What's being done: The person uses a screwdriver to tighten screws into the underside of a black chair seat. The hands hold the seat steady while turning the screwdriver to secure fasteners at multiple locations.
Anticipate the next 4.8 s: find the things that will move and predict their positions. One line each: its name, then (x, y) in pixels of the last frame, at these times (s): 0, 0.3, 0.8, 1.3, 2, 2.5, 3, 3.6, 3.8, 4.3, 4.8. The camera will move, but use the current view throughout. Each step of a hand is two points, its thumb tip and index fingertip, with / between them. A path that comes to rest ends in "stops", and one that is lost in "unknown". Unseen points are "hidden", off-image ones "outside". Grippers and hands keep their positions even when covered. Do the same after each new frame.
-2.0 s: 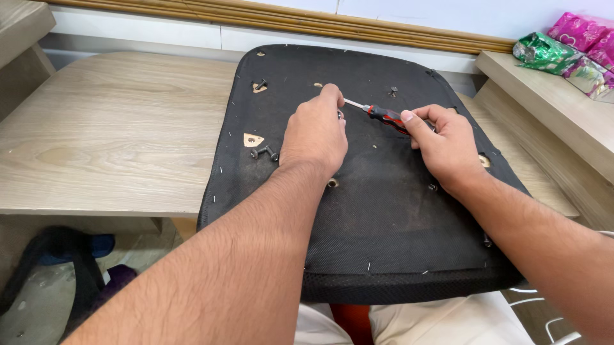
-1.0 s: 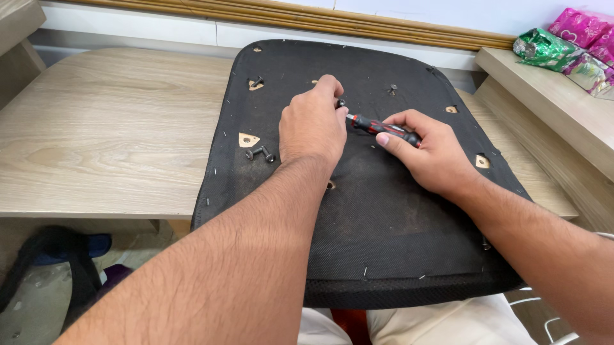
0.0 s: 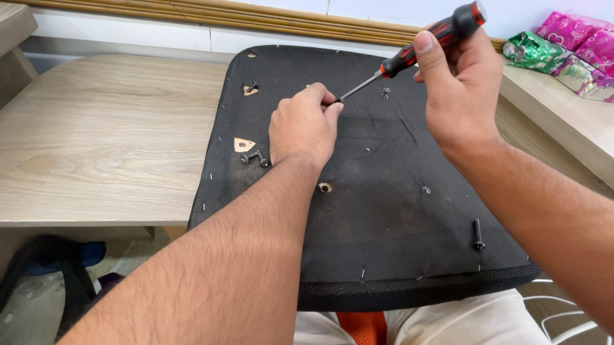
red and black screwdriver: (403, 59) (401, 54) (389, 44) (377, 36) (385, 41) (392, 48) (367, 95) (362, 102) (360, 104) (365, 99) (371, 93)
left hand: (339, 104)/(333, 107) (340, 107)/(334, 108) (341, 109)/(334, 108) (344, 107)/(337, 106) (347, 104)/(343, 105) (341, 110)/(333, 104) (340, 114)/(333, 114) (342, 114)/(336, 114) (340, 114)/(332, 115) (341, 113)/(332, 114) (339, 118)/(329, 117)
right hand: (423, 41)/(423, 40) (424, 30)/(425, 31) (394, 21)/(405, 18) (360, 42)/(355, 46) (357, 68)/(348, 67) (392, 67)/(380, 91) (372, 113)/(368, 131) (368, 119)/(365, 131) (366, 120)/(365, 131) (371, 118)/(366, 131) (378, 116)/(372, 130)

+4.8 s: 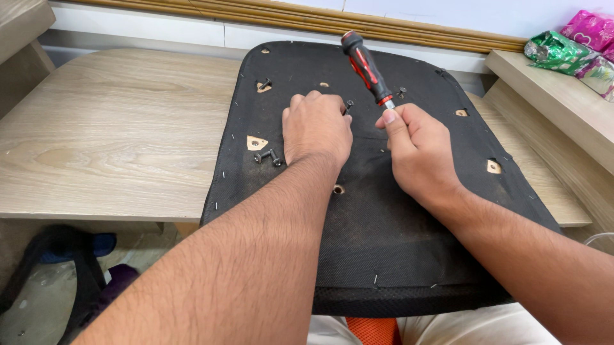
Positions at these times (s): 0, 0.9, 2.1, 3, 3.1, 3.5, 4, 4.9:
red and black screwdriver: (382, 93) (454, 60) (409, 38) (397, 102) (395, 104) (393, 100) (413, 86) (451, 83)
black screw: (347, 106) (346, 105) (347, 108) (350, 105) (354, 109) hidden hidden (374, 118)
left hand: (348, 117)/(339, 117) (349, 112)/(342, 111) (351, 114)/(342, 114) (354, 109)/(343, 110) (357, 114)/(350, 110) (369, 122)/(361, 114) (371, 125)/(373, 114) (370, 122)/(371, 115)
right hand: (388, 116)/(382, 130) (410, 75)/(406, 71) (375, 65)/(374, 67) (410, 112)/(410, 123) (406, 114)/(410, 122) (407, 110)/(406, 120) (421, 98)/(417, 113) (417, 107)/(415, 109)

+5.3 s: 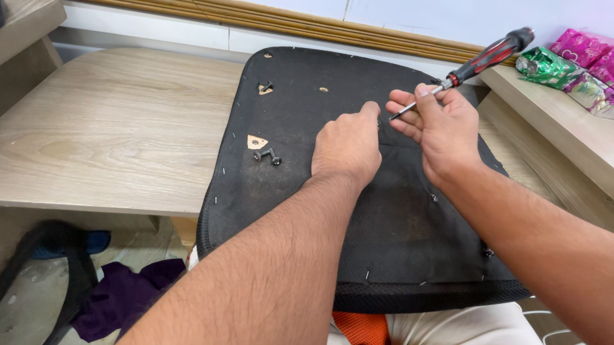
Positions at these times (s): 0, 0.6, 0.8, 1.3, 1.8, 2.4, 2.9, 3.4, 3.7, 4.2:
red and black screwdriver: (462, 74) (442, 66) (440, 63) (423, 55) (432, 58) (420, 56) (417, 58) (424, 57) (424, 55) (426, 96)
left hand: (365, 137)/(368, 120) (374, 130)/(373, 119) (373, 129)/(373, 117) (367, 134)/(368, 122) (374, 130)/(371, 118) (376, 129)/(369, 122) (372, 131)/(368, 119) (372, 130)/(368, 123) (372, 131)/(368, 123) (365, 129)/(369, 121)
right hand: (423, 88)/(417, 94) (400, 91)/(397, 91) (400, 89)/(396, 88) (386, 90)/(393, 93) (392, 91)/(393, 94) (392, 82)/(388, 91) (389, 83)/(392, 90) (400, 79)/(391, 80) (394, 77)/(393, 87) (426, 107)/(417, 122)

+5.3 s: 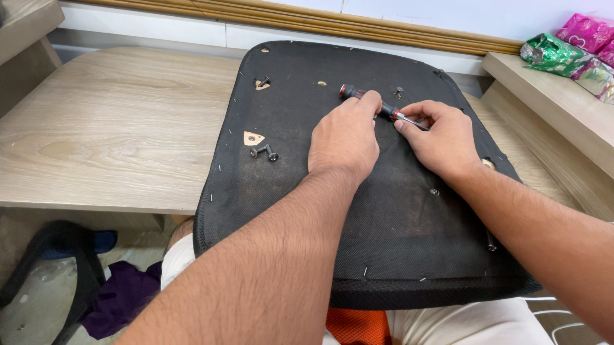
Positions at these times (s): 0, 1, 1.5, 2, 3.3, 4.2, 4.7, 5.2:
left hand: (372, 121)/(373, 112) (385, 120)/(383, 108) (382, 122)/(380, 119) (386, 125)/(384, 122) (390, 129)/(393, 121) (394, 135)/(393, 124) (396, 133)/(390, 126) (403, 129)/(393, 124)
right hand: (399, 125)/(403, 115) (383, 139)/(381, 129) (384, 140)/(379, 123) (385, 139)/(384, 127) (389, 134)/(384, 122) (395, 137)/(387, 127) stops

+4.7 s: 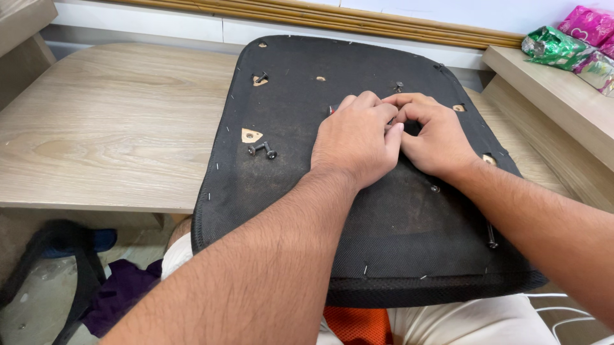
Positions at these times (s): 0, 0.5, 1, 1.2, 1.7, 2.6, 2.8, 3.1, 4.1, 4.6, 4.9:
red and black screwdriver: (384, 118) (384, 118) (384, 118) (384, 118) (384, 118) (384, 118) (384, 118) (384, 118) (383, 113) (398, 101) (399, 100)
black screw: hidden hidden hidden hidden hidden hidden (392, 124) (391, 110) (367, 104) (355, 101) (360, 106)
left hand: (396, 127)/(389, 120) (402, 123)/(392, 118) (400, 124)/(389, 116) (398, 123)/(391, 111) (399, 128)/(391, 120) (400, 137)/(394, 113) (397, 132)/(390, 116) (391, 115)/(383, 111) (366, 123)/(367, 108) (351, 110)/(350, 95) (351, 118)/(346, 98)
right hand: (392, 131)/(392, 127) (392, 132)/(389, 124) (390, 132)/(387, 123) (391, 132)/(385, 121) (390, 133)/(382, 118) (389, 127)/(385, 115) (394, 125)/(384, 115) (391, 125)/(392, 118) (389, 120)/(394, 109) (419, 95)/(419, 102) (407, 108)/(413, 111)

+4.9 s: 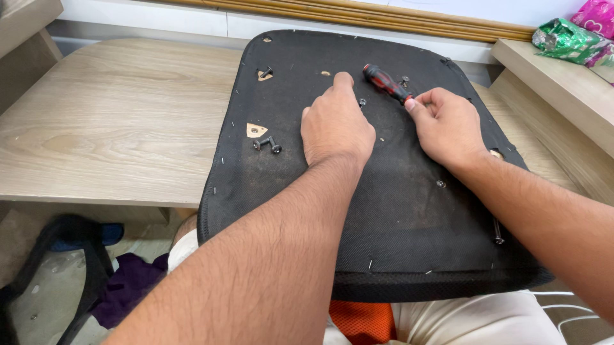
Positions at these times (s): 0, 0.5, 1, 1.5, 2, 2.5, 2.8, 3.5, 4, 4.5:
red and black screwdriver: (401, 95) (465, 64) (457, 62) (451, 69) (427, 73) (450, 33) (427, 28) (420, 22) (414, 24) (394, 27)
black screw: (362, 103) (357, 101) (357, 97) (355, 97) (351, 95) (356, 99) (357, 99) (356, 100) (357, 101) hidden
left hand: (353, 114)/(348, 94) (357, 111)/(349, 99) (358, 112)/(347, 102) (354, 105)/(353, 96) (350, 102)/(348, 102) (355, 107)/(354, 95) (359, 103)/(356, 93) (358, 105)/(355, 96) (359, 105)/(358, 96) (364, 94)/(363, 102)
right hand: (410, 104)/(416, 107) (458, 74)/(446, 82) (420, 70)/(432, 65) (433, 65)/(433, 72) (424, 78)/(414, 96) (434, 35)/(421, 40) (414, 29)/(405, 34) (411, 28)/(398, 30) (402, 30)/(390, 35) (371, 61)/(364, 49)

